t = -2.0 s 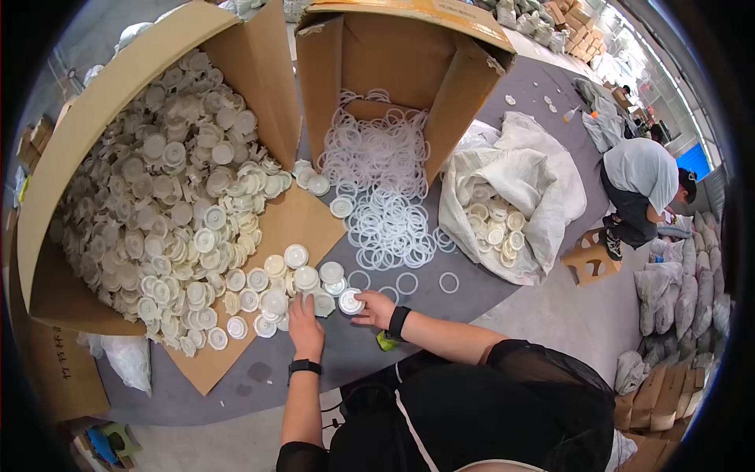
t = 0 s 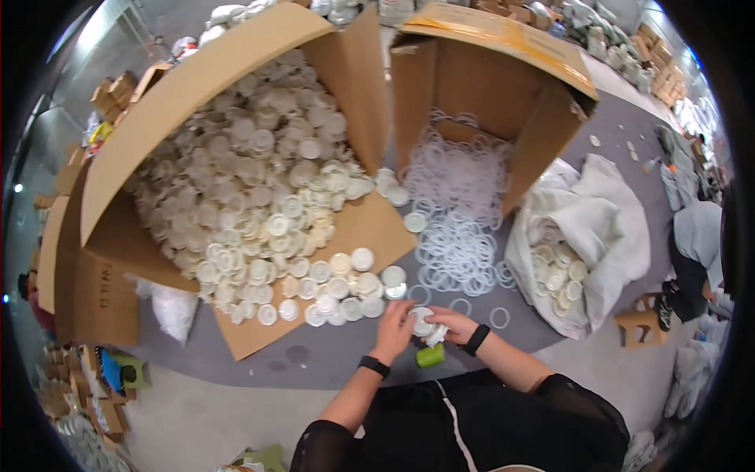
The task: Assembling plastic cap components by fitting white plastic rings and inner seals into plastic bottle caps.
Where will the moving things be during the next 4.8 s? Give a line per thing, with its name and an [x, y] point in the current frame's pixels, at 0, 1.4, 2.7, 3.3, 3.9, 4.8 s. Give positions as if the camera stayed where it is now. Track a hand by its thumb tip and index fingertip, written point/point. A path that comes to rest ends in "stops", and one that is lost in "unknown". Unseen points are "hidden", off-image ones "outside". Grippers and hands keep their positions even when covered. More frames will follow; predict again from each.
stack of white plastic caps: [426, 326] [389, 317] [403, 323] [400, 320] [425, 316] [446, 313]
white plastic cap: hidden hidden [373, 318] [372, 333] [409, 344] [409, 344]
left hand: [417, 317]/[414, 306] [396, 325]/[387, 318] [360, 318]/[362, 317] [357, 320]/[361, 322] [375, 303]/[377, 292] [393, 290]/[395, 274]
right hand: [431, 316]/[421, 314] [430, 311]/[425, 304] [403, 314]/[404, 310] [400, 308]/[399, 309] [429, 303]/[422, 304] [450, 301]/[440, 300]

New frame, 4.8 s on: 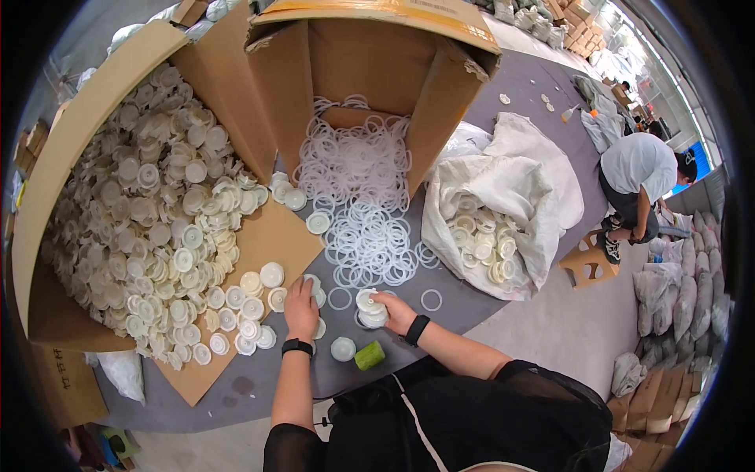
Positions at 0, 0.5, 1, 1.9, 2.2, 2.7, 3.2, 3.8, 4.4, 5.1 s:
stack of white plastic caps: [372, 309] [368, 319] [376, 320] [481, 247] hidden hidden hidden hidden hidden hidden
white plastic cap: hidden hidden hidden hidden [274, 274] [329, 295] [368, 316] [378, 338] [406, 324] [393, 328]
cream plastic cap: hidden hidden hidden hidden [314, 327] [316, 326] [319, 324] [354, 319] [396, 301] [374, 307]
translucent plastic ring: hidden hidden hidden hidden hidden hidden hidden [369, 311] [363, 319] [367, 295]
left hand: [311, 297]/[308, 281] [339, 308]/[337, 303] [333, 305]/[327, 291] [343, 293]/[343, 295] [283, 286]/[268, 269] [343, 304]/[320, 285] [322, 333]/[311, 316] [347, 317]/[349, 310] [357, 315]/[353, 311] [360, 306]/[359, 304]
right hand: [372, 296]/[363, 297] [362, 307]/[351, 298] [374, 308]/[362, 305] [490, 239]/[484, 233] [512, 220]/[518, 214] [396, 277]/[388, 277] [368, 300]/[362, 308] [365, 319]/[359, 318] [401, 303]/[399, 303] [388, 305]/[382, 307]

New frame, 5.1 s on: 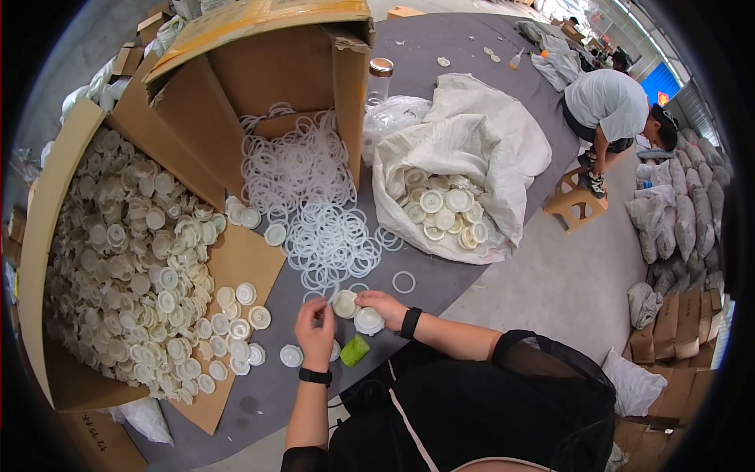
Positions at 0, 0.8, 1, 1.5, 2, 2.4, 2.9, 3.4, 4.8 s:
white plastic cap: [334, 350] [334, 350] [334, 350] [334, 350] [334, 350] [334, 350] [323, 344] [352, 307] [420, 218]
white plastic cap: [369, 320] [361, 323] [361, 323] [381, 323] [396, 319] [434, 205] hidden hidden hidden
cream plastic cap: [344, 303] [335, 298] [334, 303] [350, 311] [367, 310] hidden hidden hidden hidden
translucent plastic ring: [313, 300] [313, 300] [313, 300] [313, 300] [313, 300] [313, 300] [313, 300] [313, 300] [316, 324]
left hand: [326, 306]/[324, 305] [327, 312]/[325, 310] [323, 311]/[321, 310] [334, 305]/[334, 301] [352, 293]/[352, 289] [298, 308]/[295, 306] [329, 354]/[319, 336] [306, 303]/[299, 299] [308, 323]/[304, 321]
right hand: [357, 298]/[352, 302] [347, 305]/[343, 302] [348, 304]/[341, 304] [362, 304]/[352, 308] [378, 294]/[371, 303] [453, 196]/[451, 191] [357, 293]/[351, 290] [355, 300]/[349, 300] [440, 219]/[431, 214]

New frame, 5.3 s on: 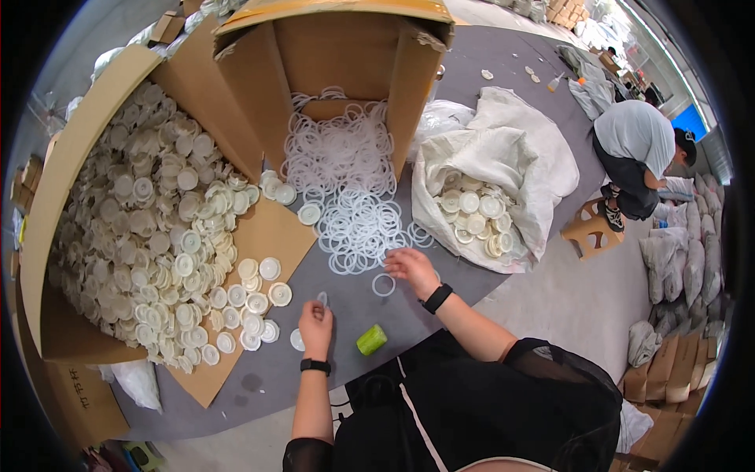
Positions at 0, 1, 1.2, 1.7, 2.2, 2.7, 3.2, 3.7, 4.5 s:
white plastic cap: [298, 340] [306, 332] [305, 332] [316, 332] [336, 309] [419, 249] hidden hidden hidden
cream plastic cap: [280, 294] [280, 294] [280, 294] [280, 294] [280, 294] [280, 293] [296, 280] [408, 275] hidden
white plastic cap: [270, 269] [270, 269] [270, 269] [270, 269] [270, 269] [270, 269] [270, 269] [270, 269] [309, 273]
left hand: [325, 309]/[321, 307] [294, 337]/[292, 335] [290, 337]/[288, 334] [297, 331]/[297, 329] [331, 327]/[321, 314] [307, 303]/[299, 293] [300, 290]/[298, 286] [366, 285]/[365, 288] [314, 288]/[302, 266]
right hand: [400, 254]/[392, 253] [309, 321]/[307, 323] [310, 319]/[306, 323] [325, 326]/[319, 325] [351, 302]/[339, 301] [431, 242]/[423, 241] [430, 253]/[420, 253] [418, 266]/[410, 266] [405, 263]/[396, 265]

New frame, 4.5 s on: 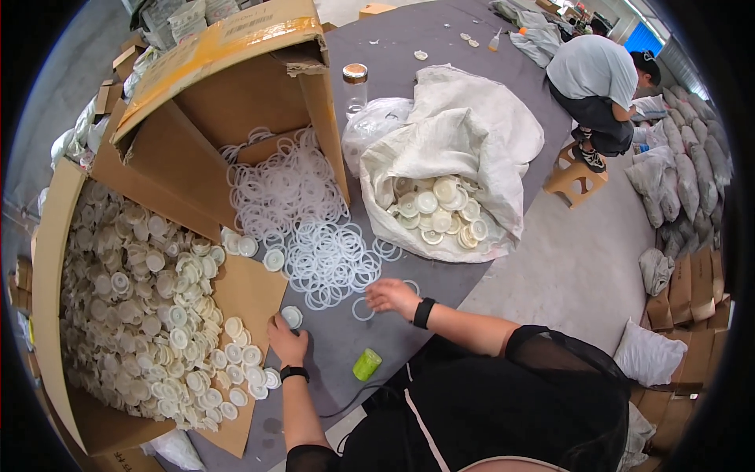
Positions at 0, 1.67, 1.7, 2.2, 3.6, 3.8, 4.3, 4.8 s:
white plastic cap: [290, 317] [380, 301] [380, 301] [376, 305] [358, 320] [361, 324] [360, 320] hidden
translucent plastic ring: [363, 309] [359, 328] [359, 328] [357, 324] hidden hidden hidden hidden
left hand: [299, 330]/[281, 313] [353, 323]/[350, 319] [353, 323]/[350, 318] [348, 322]/[345, 321] [345, 321]/[346, 320] [343, 321]/[344, 321] [340, 315]/[340, 305] [291, 320]/[282, 314]
right hand: [376, 285]/[369, 289] [386, 303]/[383, 298] [386, 303]/[383, 299] [383, 306]/[381, 302] [370, 318]/[363, 316] [371, 314]/[364, 315] [375, 302]/[364, 305] [460, 210]/[455, 206]

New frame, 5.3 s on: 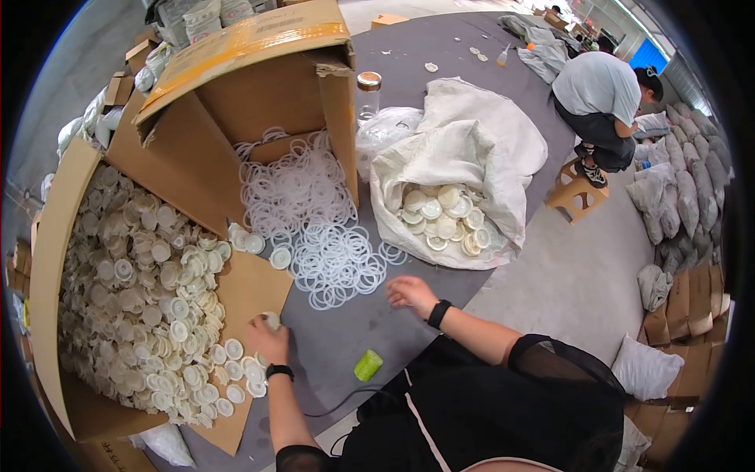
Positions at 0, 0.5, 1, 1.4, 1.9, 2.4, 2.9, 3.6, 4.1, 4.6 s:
cream plastic cap: [270, 321] [382, 303] [366, 306] [362, 306] [358, 311] [361, 324] [391, 316] [463, 260] [479, 232] [465, 220]
left hand: [278, 330]/[264, 320] [341, 306]/[335, 304] [368, 315]/[365, 314] [354, 317]/[345, 310] [343, 320]/[340, 313] [338, 320]/[340, 318] [369, 308]/[371, 307] [440, 266]/[437, 263] [472, 249]/[457, 230] [459, 234]/[450, 225]
right hand: [392, 284]/[387, 286] [383, 297]/[379, 297] [375, 300]/[368, 300] [369, 308]/[360, 300] [369, 306]/[358, 305] [371, 312]/[358, 314] [398, 303]/[386, 305] [458, 256]/[446, 260] [475, 225]/[461, 226] [470, 224]/[461, 221]

